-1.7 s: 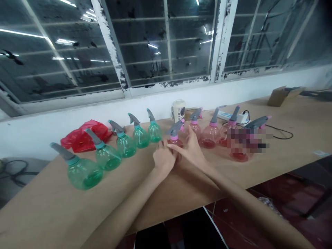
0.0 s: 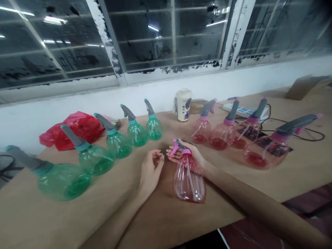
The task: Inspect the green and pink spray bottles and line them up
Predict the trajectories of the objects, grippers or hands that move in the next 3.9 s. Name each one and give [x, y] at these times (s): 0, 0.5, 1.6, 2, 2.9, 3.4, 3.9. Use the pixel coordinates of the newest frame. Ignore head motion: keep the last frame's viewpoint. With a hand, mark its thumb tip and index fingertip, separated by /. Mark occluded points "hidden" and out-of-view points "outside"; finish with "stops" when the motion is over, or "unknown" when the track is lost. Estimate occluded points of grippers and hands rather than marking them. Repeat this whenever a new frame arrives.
pink spray bottle with grey head: [189, 174] [192, 170] [191, 176] [191, 177] [195, 183] [196, 192] [196, 191]
green spray bottle with grey head: [62, 180] [62, 180] [64, 164] [72, 149] stops
green spray bottle with grey head: [94, 158] [94, 158] [94, 158] [94, 158] [95, 147] [96, 142] [96, 142]
left hand: [161, 158]/[160, 154] [162, 159]/[162, 155] [92, 180]/[90, 180] [80, 186]/[44, 186] unknown
right hand: [179, 141]/[173, 146] [183, 141]/[181, 143] [181, 144]/[174, 147] [180, 144]/[174, 147] [181, 141]/[172, 148] [177, 148]/[175, 152] [178, 143]/[168, 153]

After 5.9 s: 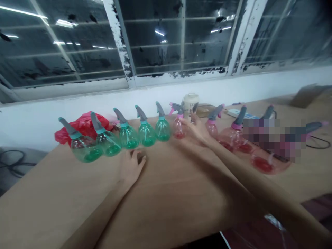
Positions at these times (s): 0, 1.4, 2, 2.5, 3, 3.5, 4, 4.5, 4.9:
pink spray bottle with grey head: [212, 127] [213, 127] [203, 147] [193, 156] [199, 166] [213, 188] [207, 183] [208, 188] [203, 180]
left hand: [144, 157]/[141, 154] [216, 138]/[198, 125] [204, 161]/[187, 142] [198, 168]/[179, 149] [165, 155]/[163, 151] stops

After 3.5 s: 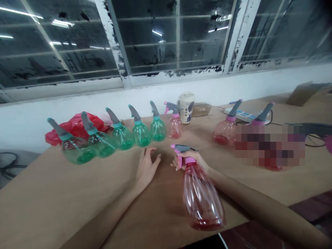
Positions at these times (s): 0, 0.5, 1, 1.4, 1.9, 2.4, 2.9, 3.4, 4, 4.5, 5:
pink spray bottle with grey head: [200, 192] [195, 191] [197, 200] [194, 188] [197, 191] [195, 184] [198, 185] [197, 189] [199, 192] [196, 181] [205, 136]
left hand: [158, 155]/[156, 150] [158, 155]/[157, 150] [159, 155]/[157, 150] [158, 155]/[157, 150] [159, 155]/[157, 150] [159, 155]/[157, 151] [160, 155]/[158, 151] [160, 155]/[158, 151] [161, 156]/[160, 151] [165, 159]/[165, 155] [165, 160]/[165, 154]
right hand: [179, 153]/[180, 162] [178, 150]/[169, 157] [177, 155]/[174, 161] [178, 148]/[170, 155] [179, 150]/[176, 155] [182, 144]/[174, 151] [180, 147]/[177, 150] [180, 146]/[174, 153] [182, 147]/[178, 152] [188, 138]/[183, 144] [199, 119]/[199, 112]

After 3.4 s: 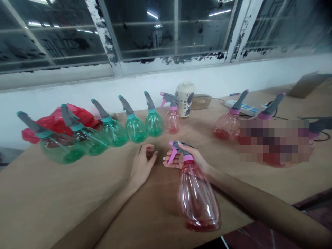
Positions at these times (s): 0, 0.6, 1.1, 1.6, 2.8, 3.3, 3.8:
pink spray bottle with grey head: [197, 192] [199, 195] [196, 183] [206, 132] hidden [191, 116] [191, 116]
left hand: [155, 153]/[154, 148] [157, 154]/[156, 149] [162, 158]/[161, 153] stops
right hand: [178, 144]/[171, 152] [180, 145]/[175, 151] [187, 135]/[181, 141] [199, 113]/[199, 105] unknown

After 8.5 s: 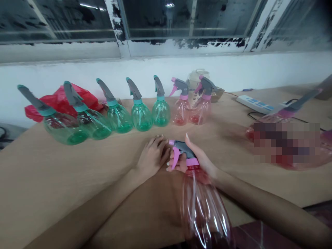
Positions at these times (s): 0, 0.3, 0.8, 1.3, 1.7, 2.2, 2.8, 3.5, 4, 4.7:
pink spray bottle with grey head: [203, 204] [202, 188] [200, 189] [207, 195] [203, 188] [205, 187] [244, 137] [234, 116] [219, 107] [220, 107]
right hand: [186, 137]/[174, 154] [192, 128]/[177, 143] [190, 129]/[172, 142] [193, 132]/[185, 148] [195, 127]/[177, 138] [197, 128]/[189, 142] [239, 124]/[242, 108] [229, 110]/[237, 108] [219, 102]/[221, 99] [219, 104]/[229, 99]

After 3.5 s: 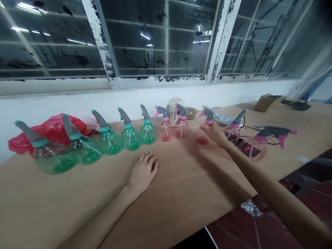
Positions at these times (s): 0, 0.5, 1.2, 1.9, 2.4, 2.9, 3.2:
pink spray bottle with grey head: [205, 130] [195, 125] stops
pink spray bottle with grey head: [231, 132] [231, 132] [231, 132] [231, 132] [229, 134] [213, 141] [180, 162]
right hand: [202, 126]/[207, 124] [193, 121]/[196, 118] [193, 123]/[201, 118] [228, 137]/[238, 132] [225, 129]/[236, 124] [209, 138]/[217, 136] [175, 163]/[184, 154]

